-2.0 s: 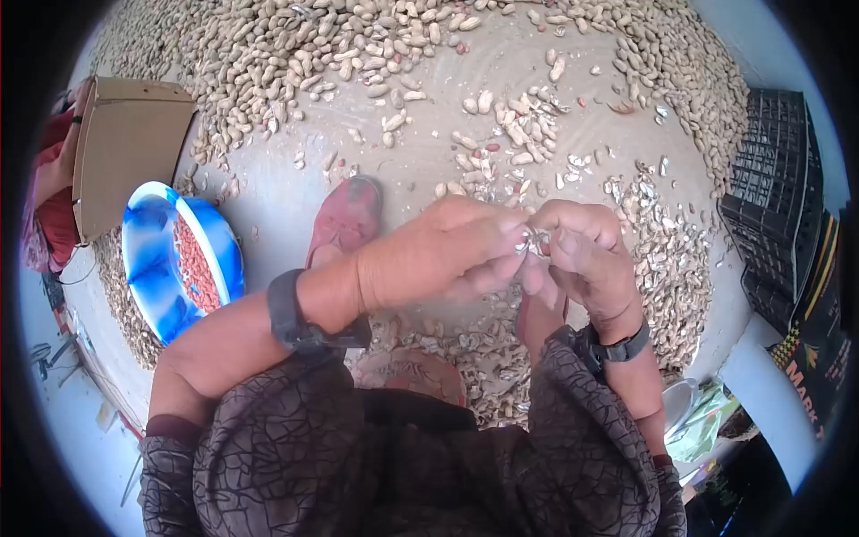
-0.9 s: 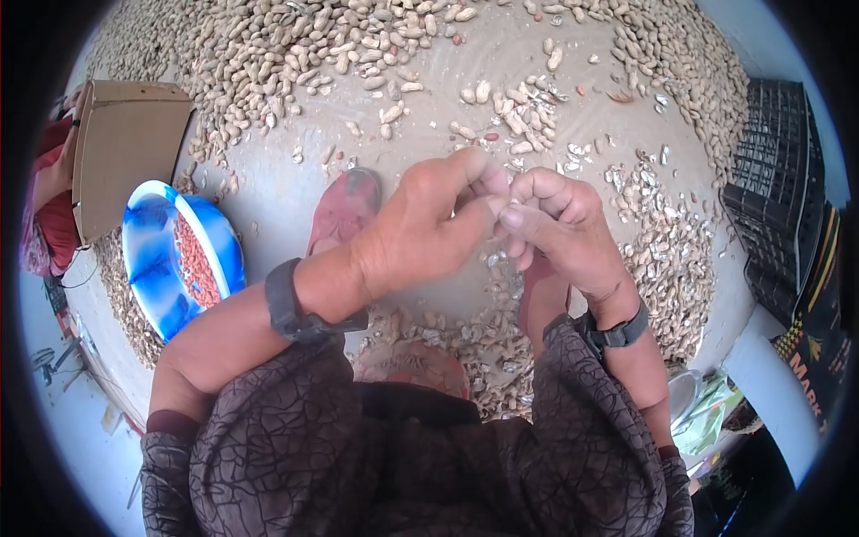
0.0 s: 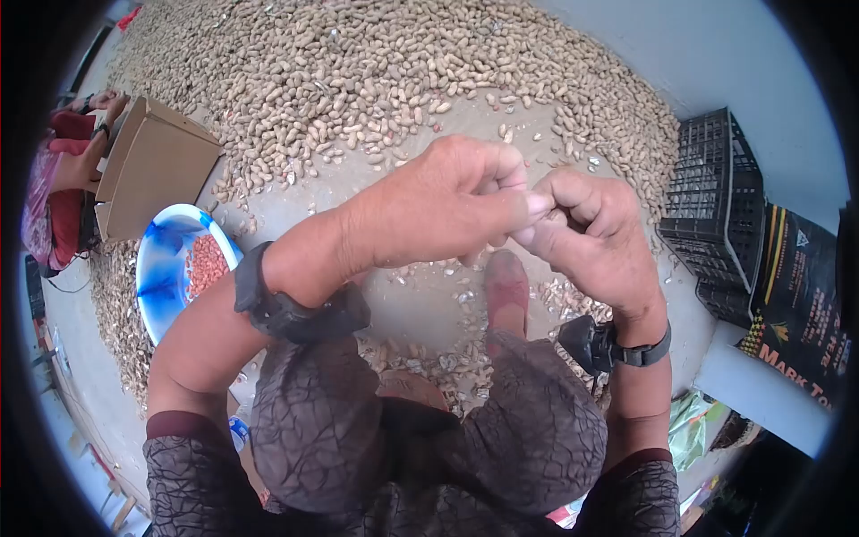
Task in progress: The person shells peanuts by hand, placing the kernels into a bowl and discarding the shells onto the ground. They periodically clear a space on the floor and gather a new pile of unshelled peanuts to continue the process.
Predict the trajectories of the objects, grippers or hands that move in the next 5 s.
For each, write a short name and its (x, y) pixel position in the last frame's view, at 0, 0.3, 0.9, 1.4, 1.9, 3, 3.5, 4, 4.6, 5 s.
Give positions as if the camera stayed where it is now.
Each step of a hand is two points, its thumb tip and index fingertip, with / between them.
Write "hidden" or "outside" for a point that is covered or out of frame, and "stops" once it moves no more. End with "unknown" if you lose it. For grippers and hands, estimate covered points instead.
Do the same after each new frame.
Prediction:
peanut pod: (548, 215) (661, 244) hidden (210, 270) (262, 480) (593, 331) (620, 362) (572, 378) (567, 282) (571, 254)
left hand: (541, 206)/(511, 224) (659, 245)/(585, 300) unknown
right hand: (535, 232)/(542, 232) (650, 323)/(606, 332) unknown

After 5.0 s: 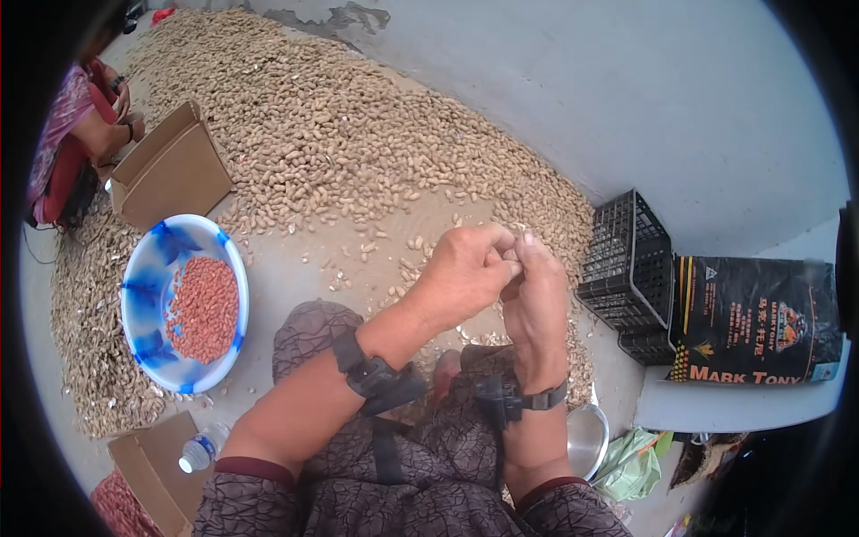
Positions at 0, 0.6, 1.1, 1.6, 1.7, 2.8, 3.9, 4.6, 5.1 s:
peanut pod: (517, 235) (524, 243) (511, 243) (508, 234) (500, 238) (467, 274) hidden hidden hidden
handful of red peanut kernels: hidden hidden hidden hidden hidden hidden hidden (368, 220) (383, 232)
left hand: (511, 265)/(512, 254) (514, 256)/(515, 260) (500, 233)/(510, 238) (494, 240)/(498, 253) (488, 246)/(494, 257) (460, 285)/(467, 300) (360, 197)/(364, 202) (386, 189)/(398, 200) (384, 208)/(398, 218)
right hand: (533, 236)/(507, 241) (532, 239)/(506, 257) (524, 247)/(511, 247) (511, 254)/(510, 251) (505, 258)/(504, 254) (481, 298)/(477, 280) (455, 303)/(455, 310) (431, 300)/(436, 298) (428, 295)/(424, 298)

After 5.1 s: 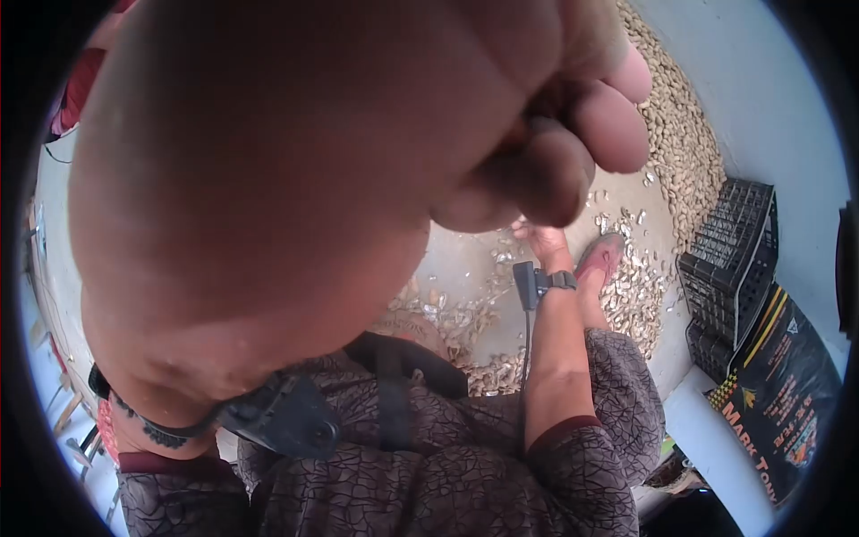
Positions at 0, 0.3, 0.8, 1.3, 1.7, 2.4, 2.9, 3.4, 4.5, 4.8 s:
peanut pod: hidden hidden hidden hidden (542, 161) (732, 200) (731, 209) (766, 305) (766, 235) (749, 235)
handful of unshelled peanuts: hidden hidden hidden hidden (549, 202) (711, 307) (709, 270) hidden hidden hidden
left hand: (533, 81)/(558, 114) (540, 101)/(564, 133) (547, 102)/(574, 142) (570, 49)/(598, 95) (595, 27)/(615, 72) (748, 229)/(742, 180) (774, 229)/(751, 239) (760, 333)/(747, 279) (767, 244)/(759, 214) (742, 240)/(751, 218)
right hand: (526, 203)/(520, 205) (484, 219)/(497, 210) (526, 196)/(515, 207) (493, 195)/(500, 191) (550, 165)/(532, 159) (746, 205)/(717, 202) (775, 218)/(726, 187) (773, 366)/(759, 269) (782, 254)/(743, 242) (768, 250)/(736, 258)

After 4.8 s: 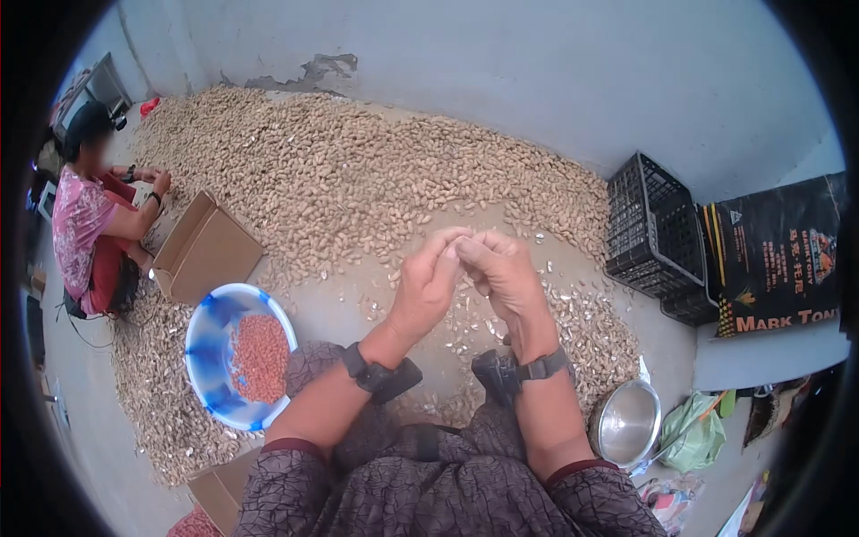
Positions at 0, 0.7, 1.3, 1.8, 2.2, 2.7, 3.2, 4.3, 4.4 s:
peanut pod: (459, 243) (455, 242) (462, 249) (459, 253) (459, 254) (462, 263) (480, 300) hidden hidden
left hand: (454, 248)/(469, 233) (445, 236)/(462, 247) (447, 234)/(459, 248) (456, 248)/(465, 265) (452, 250)/(466, 268) (455, 273)/(471, 271) (446, 245)/(462, 260) (465, 287)/(470, 274) (464, 281)/(470, 271)
right hand: (464, 240)/(463, 254) (457, 247)/(454, 247) (484, 243)/(482, 244) (465, 261)/(461, 254) (464, 260)/(463, 250) (468, 272)/(461, 260) (479, 254)/(469, 288) (475, 267)/(458, 270) (481, 260)/(463, 260)

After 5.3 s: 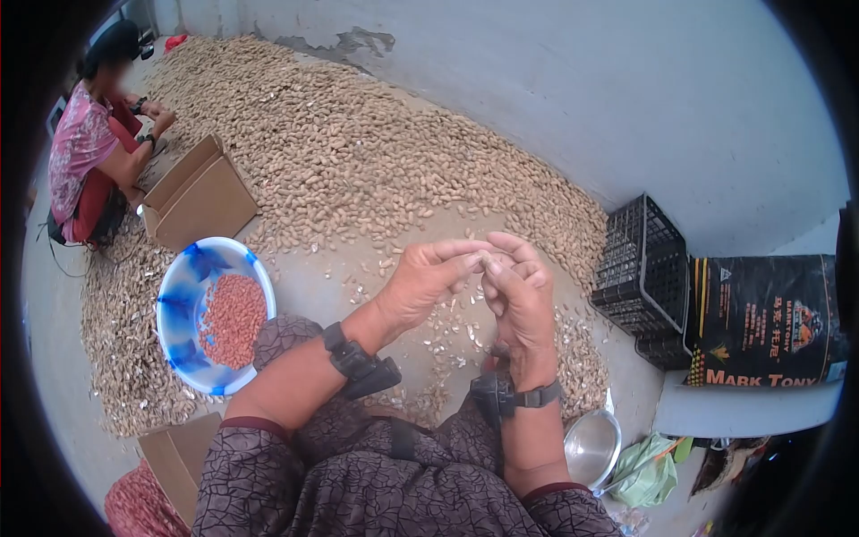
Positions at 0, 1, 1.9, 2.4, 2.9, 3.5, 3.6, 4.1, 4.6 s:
left hand: (476, 261)/(485, 249) (475, 253)/(489, 275) (483, 253)/(502, 270) (473, 248)/(489, 246) (466, 252)/(479, 253) (458, 236)/(477, 242) (460, 235)/(481, 240) (462, 235)/(485, 243) (467, 242)/(480, 250)
right hand: (492, 261)/(492, 239) (470, 268)/(468, 245) (487, 257)/(467, 253) (486, 249)/(478, 257) (479, 250)/(474, 259) (490, 248)/(481, 254) (491, 250)/(484, 257) (483, 262)/(477, 260) (482, 267)/(483, 256)

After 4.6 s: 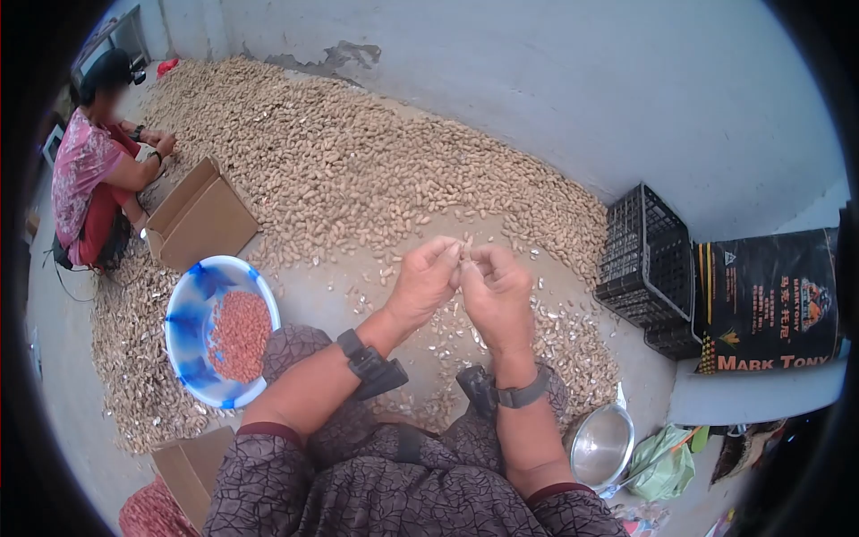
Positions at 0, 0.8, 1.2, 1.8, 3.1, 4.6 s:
left hand: (455, 244)/(469, 251) (447, 242)/(473, 248) (453, 245)/(478, 259) (454, 246)/(476, 269) (488, 298)/(499, 275) (471, 257)/(493, 272)
right hand: (471, 268)/(471, 257) (468, 266)/(466, 253) (475, 266)/(473, 266) (478, 276)/(473, 266) (508, 238)/(474, 263) (461, 267)/(451, 262)

